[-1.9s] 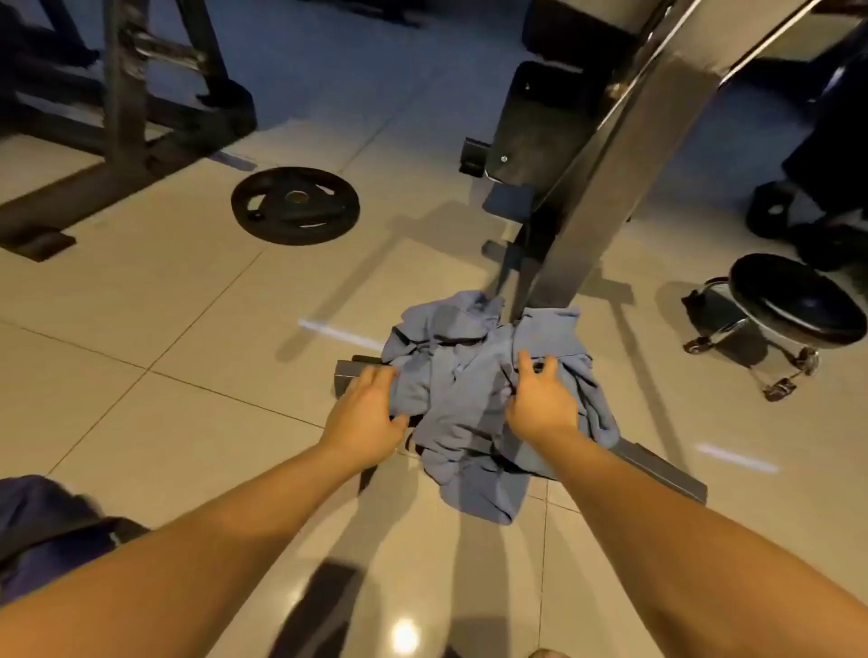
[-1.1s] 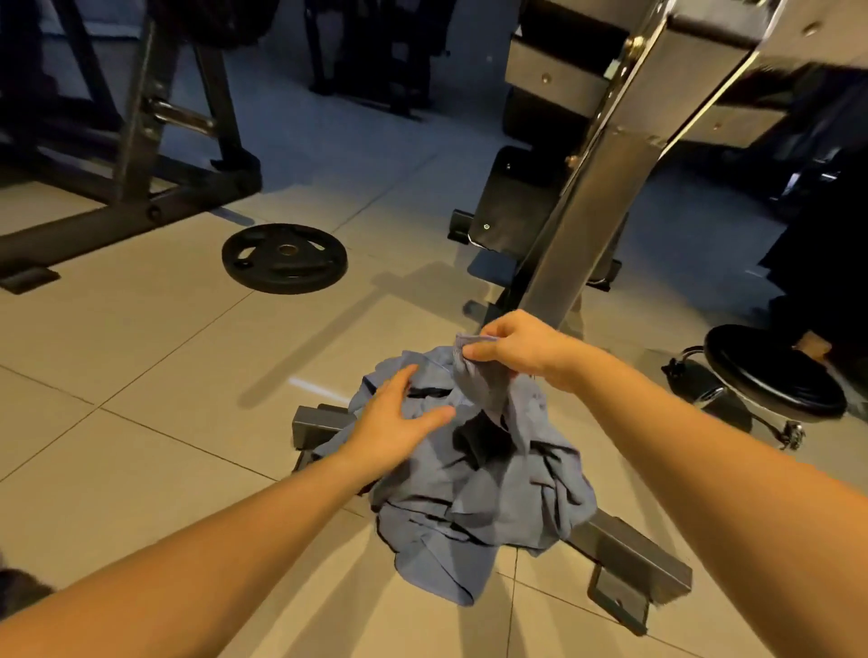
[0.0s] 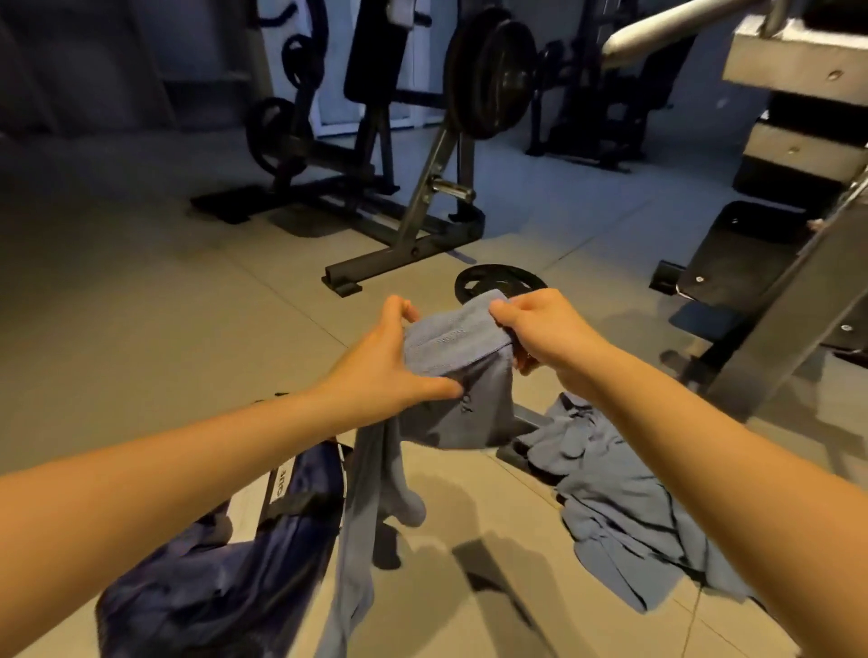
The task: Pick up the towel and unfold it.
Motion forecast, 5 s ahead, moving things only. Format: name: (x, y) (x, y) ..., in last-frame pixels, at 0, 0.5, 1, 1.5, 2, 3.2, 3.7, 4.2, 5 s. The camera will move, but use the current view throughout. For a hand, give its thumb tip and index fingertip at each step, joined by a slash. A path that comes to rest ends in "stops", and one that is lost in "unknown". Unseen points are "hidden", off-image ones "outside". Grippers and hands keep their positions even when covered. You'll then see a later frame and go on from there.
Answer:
blue microfiber towel: (441, 387) (407, 437) (442, 484) (446, 485) (383, 572) (424, 477) (414, 512) (401, 552) (401, 530)
left hand: (458, 382)/(419, 334) (391, 432)/(381, 438) (330, 494)/(320, 482) (348, 415)/(356, 424) (409, 456)/(407, 447) (375, 375)/(389, 391) (424, 435)/(431, 444) (436, 430)/(443, 431) (431, 420)/(423, 416)
right hand: (495, 299)/(493, 337) (525, 358)/(522, 369) (629, 353)/(640, 352) (569, 323)/(564, 339) (425, 457)/(417, 470) (501, 448)/(507, 460) (483, 409)/(479, 421) (448, 413)/(436, 414) (435, 414)/(426, 414)

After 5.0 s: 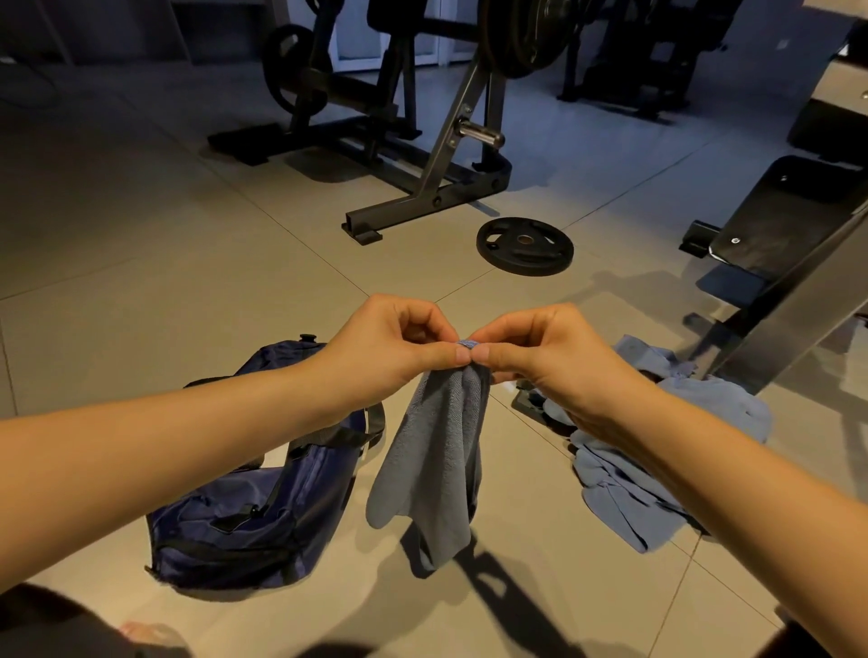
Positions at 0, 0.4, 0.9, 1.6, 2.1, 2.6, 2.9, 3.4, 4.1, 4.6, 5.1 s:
blue microfiber towel: (437, 454) (480, 430) (505, 420) (519, 398) (503, 401) (472, 389) (438, 403) (466, 416) (454, 536) (454, 560) (449, 541)
left hand: (468, 354)/(460, 351) (446, 422)/(439, 425) (470, 414)/(469, 414) (419, 429)/(413, 431) (407, 364)/(409, 363) (365, 351)/(357, 348) (336, 322)/(340, 325) (338, 370)/(340, 377) (337, 465)/(349, 476) (383, 451)/(384, 457) (480, 569)/(469, 568)
right hand: (472, 350)/(462, 349) (550, 312)/(547, 323) (568, 299)/(576, 307) (614, 287)/(622, 288) (634, 300)/(627, 295) (604, 315)/(585, 316) (588, 329)/(572, 344) (578, 357)/(574, 385) (594, 443)/(600, 439) (542, 469)/(542, 471) (546, 580)/(542, 580)

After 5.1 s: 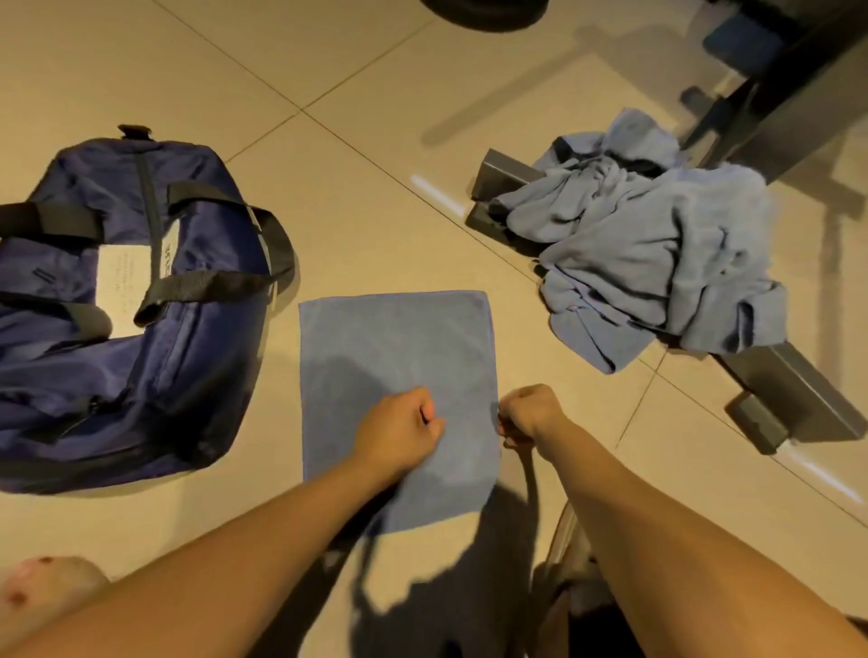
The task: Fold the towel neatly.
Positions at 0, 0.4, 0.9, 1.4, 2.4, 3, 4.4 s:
blue microfiber towel: (397, 393) (399, 407) (398, 402) (407, 411) (409, 414) (411, 418) (400, 391)
left hand: (435, 421)/(422, 422) (459, 456)/(462, 469) (446, 460)/(461, 464) (414, 499)/(391, 497) (344, 541)/(347, 537) (341, 545)/(349, 531) (291, 357)/(298, 367)
right hand: (507, 416)/(503, 417) (514, 456)/(507, 444) (468, 452)/(471, 458) (530, 482)/(525, 471) (517, 499)/(521, 494) (531, 505)/(534, 505) (492, 341)/(492, 346)

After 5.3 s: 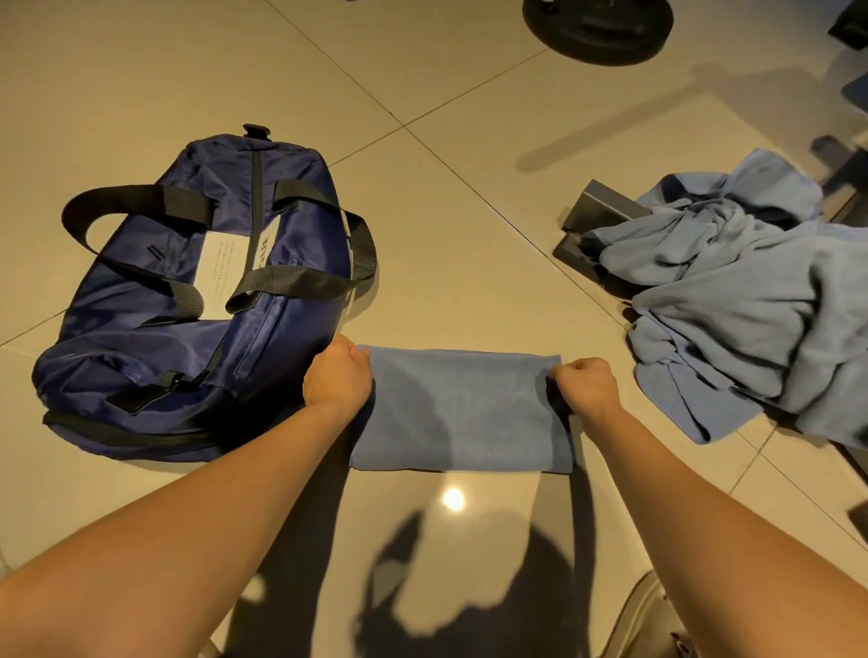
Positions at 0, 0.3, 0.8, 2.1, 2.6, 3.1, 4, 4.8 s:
blue microfiber towel: (461, 410) (461, 410) (460, 409) (469, 413) (475, 426) (494, 438) (484, 471) (483, 466)
left hand: (360, 344)/(355, 354) (360, 346)/(350, 350) (432, 424)/(418, 370) (387, 448)/(372, 450) (405, 456)/(398, 477) (390, 472)/(397, 452) (401, 507)/(393, 510) (401, 494)/(385, 490)
right hand: (558, 375)/(565, 385) (558, 368)/(563, 382) (560, 451)/(572, 470) (447, 502)/(446, 463) (432, 494)/(427, 488) (473, 505)/(458, 511) (473, 583)/(474, 592) (481, 545)/(485, 576)

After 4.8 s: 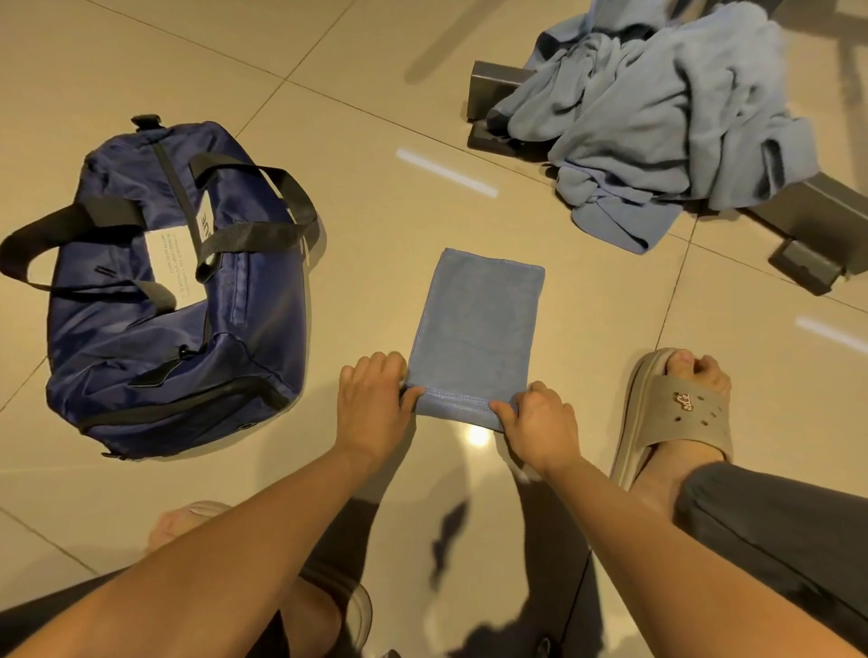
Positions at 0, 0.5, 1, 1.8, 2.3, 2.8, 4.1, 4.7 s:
blue microfiber towel: (476, 336) (478, 335) (470, 333) (471, 324) (470, 318) (471, 311) (481, 282) (489, 269)
left hand: (418, 386)/(403, 387) (425, 400)/(428, 401) (425, 382)/(430, 391) (434, 369)/(439, 369) (439, 368)/(439, 366) (436, 356)/(440, 347) (436, 288)/(453, 274) (454, 274)/(465, 255)
right hand: (498, 398)/(512, 421) (501, 398)/(519, 395) (503, 409)/(490, 401) (501, 391)/(496, 384) (510, 366)/(501, 361) (506, 360)/(499, 356) (514, 320)/(509, 299) (506, 285)/(510, 271)

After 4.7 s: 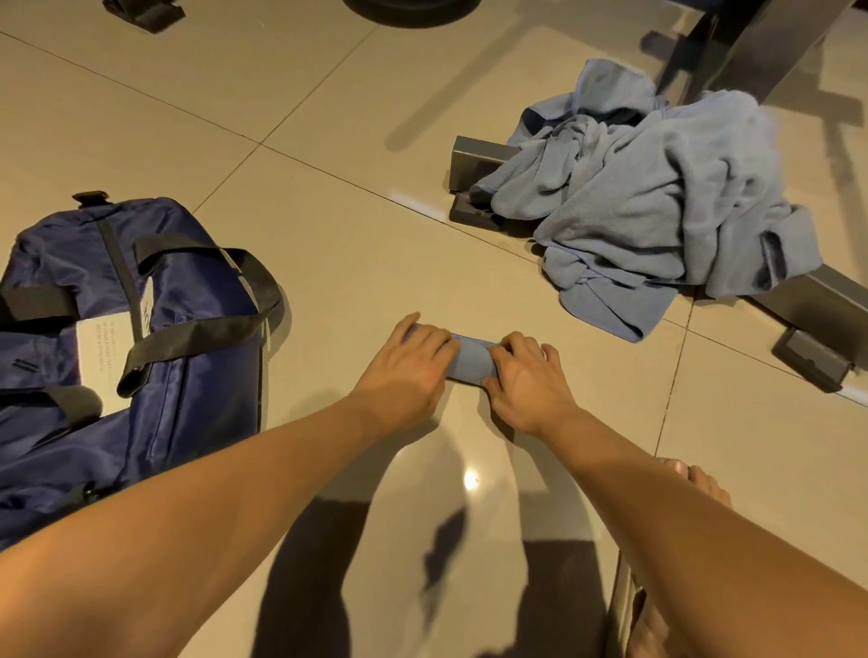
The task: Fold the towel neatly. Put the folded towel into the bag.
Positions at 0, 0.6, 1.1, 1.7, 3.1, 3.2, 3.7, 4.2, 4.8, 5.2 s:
blue microfiber towel: (469, 360) (467, 351) (466, 345) (478, 266) (161, 195) (108, 215) (74, 348) (183, 393) (173, 463) (141, 505)
navy duffel bag: (125, 360) (125, 360) (125, 360) (125, 360) (125, 360) (125, 360) (154, 390) (177, 380) (186, 393) (194, 388)
left hand: (429, 368)/(442, 345) (442, 365)/(447, 337) (436, 359)/(449, 325) (447, 320)/(441, 279) (261, 359)/(241, 353) (203, 355)/(196, 338) outside (168, 473)/(124, 516) (142, 594)/(120, 582) (162, 592)/(137, 602)
right hand: (488, 377)/(493, 360) (493, 371)/(492, 344) (489, 354)/(484, 337) (486, 207)/(504, 215) (86, 206)/(160, 198) outside/(83, 206) (58, 371)/(56, 356) (183, 431)/(187, 408) (177, 486)/(186, 466) (160, 527)/(165, 510)

